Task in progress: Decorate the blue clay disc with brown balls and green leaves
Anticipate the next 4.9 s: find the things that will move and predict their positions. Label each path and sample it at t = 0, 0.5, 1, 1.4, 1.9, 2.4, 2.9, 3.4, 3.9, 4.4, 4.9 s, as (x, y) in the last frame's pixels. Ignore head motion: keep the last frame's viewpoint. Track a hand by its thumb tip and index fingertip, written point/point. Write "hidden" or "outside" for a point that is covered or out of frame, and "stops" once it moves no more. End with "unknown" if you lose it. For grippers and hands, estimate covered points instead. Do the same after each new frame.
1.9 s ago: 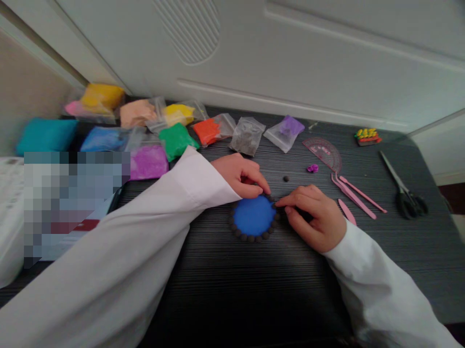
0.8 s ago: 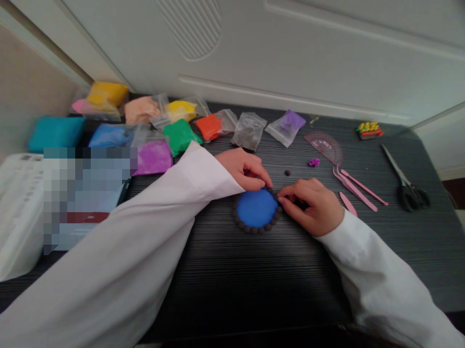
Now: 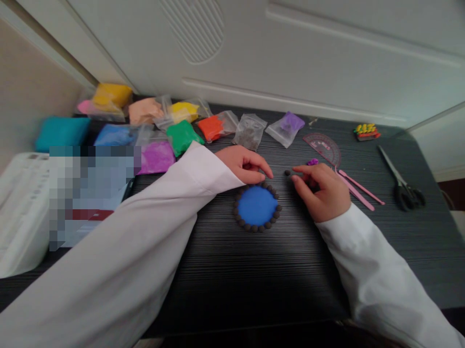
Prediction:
left hand: (264, 179)/(271, 178) (264, 181)/(268, 179) (263, 187)/(268, 182) (259, 168)/(260, 168) (248, 187)/(246, 175) (250, 186)/(247, 180) (250, 187)/(248, 183) (252, 187)/(251, 180) (255, 189)/(259, 183) stops
right hand: (296, 181)/(291, 171) (292, 179)/(292, 175) (289, 184)/(286, 177) (290, 183)/(285, 173) (276, 187)/(266, 181) (267, 187)/(260, 180) (266, 191)/(259, 183) (267, 191)/(260, 183) (273, 192)/(264, 185) (282, 190)/(272, 186) (280, 193)/(269, 189)

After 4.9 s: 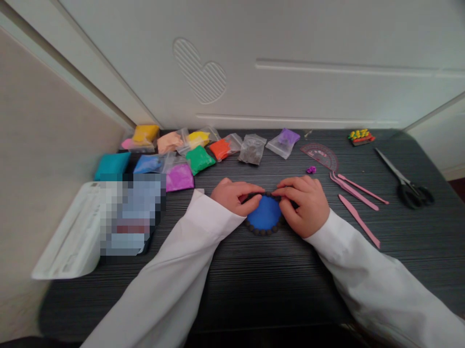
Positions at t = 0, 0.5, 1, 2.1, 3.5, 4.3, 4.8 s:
small brown clay ball: hidden hidden hidden (289, 186) (302, 185) (300, 200) (290, 190)
left hand: (261, 197)/(264, 192) (261, 197)/(265, 192) (262, 200)/(268, 189) (264, 202)/(269, 194) (225, 161)/(235, 163) stops
right hand: (283, 199)/(273, 196) (282, 199)/(273, 197) (291, 203)/(281, 198) (291, 207)/(282, 204) (311, 186)/(302, 183) (300, 198)/(304, 194) (297, 197)/(290, 188)

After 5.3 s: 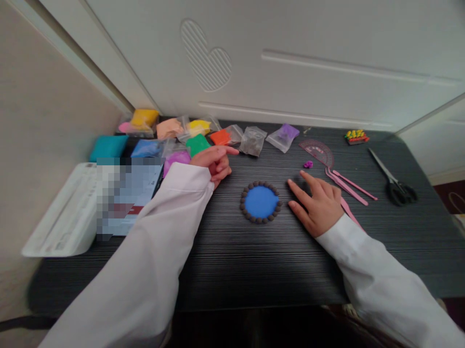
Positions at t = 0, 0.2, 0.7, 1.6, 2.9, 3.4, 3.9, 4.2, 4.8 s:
small brown clay ball: (289, 184) (291, 193) (291, 189) (281, 195) (290, 193) (317, 180) (318, 182) (315, 177) (324, 181)
right hand: (294, 203)/(291, 185) (296, 205)/(291, 190) (295, 206)/(291, 190) (288, 200)/(282, 194) (294, 198)/(292, 193) (324, 181)/(315, 182) (320, 184)/(312, 187) (320, 186)/(316, 174) (330, 185)/(332, 178)

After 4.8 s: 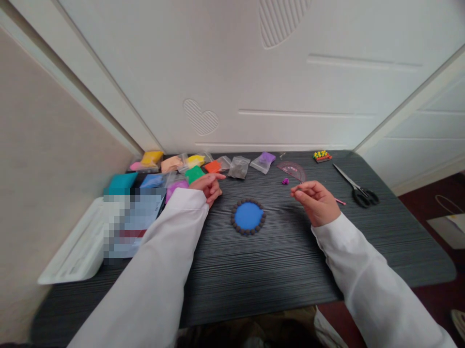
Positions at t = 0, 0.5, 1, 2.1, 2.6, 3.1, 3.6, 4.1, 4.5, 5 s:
small brown clay ball: (293, 191) (265, 203) (269, 202) (264, 211) (264, 210) (275, 200) (275, 200) (276, 200) (277, 200) (282, 199)
right hand: (297, 194)/(299, 188) (270, 206)/(265, 201) (274, 207)/(268, 200) (270, 214)/(265, 210) (270, 213)/(265, 209) (278, 205)/(276, 199) (278, 204)/(274, 197) (278, 203)/(277, 198) (278, 203)/(281, 197) (282, 198)/(287, 205)

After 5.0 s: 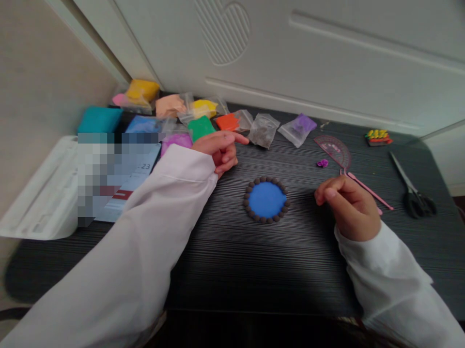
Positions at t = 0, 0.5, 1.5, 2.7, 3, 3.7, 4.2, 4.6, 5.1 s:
small brown clay ball: (323, 191) (333, 190) (300, 188) (298, 188) (299, 189) stops
right hand: (327, 191)/(329, 201) (336, 186)/(327, 203) (304, 196)/(301, 186) (303, 195)/(299, 186) (303, 195)/(300, 187) (303, 195)/(300, 187) (303, 196)/(300, 188) (306, 195)/(301, 191) (306, 194)/(302, 190)

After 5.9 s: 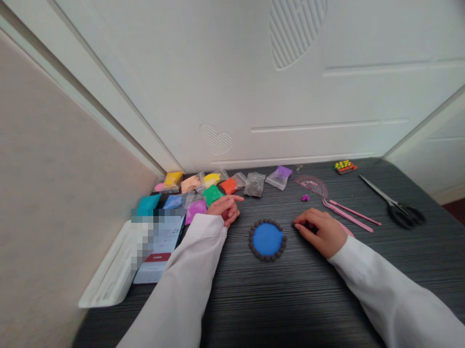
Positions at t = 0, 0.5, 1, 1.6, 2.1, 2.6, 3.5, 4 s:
small brown clay ball: (294, 224) (294, 225) (294, 225) (286, 232) stops
right hand: (300, 227)/(296, 226) (299, 227)/(296, 226) (299, 228)/(296, 226) (292, 233)/(288, 232) stops

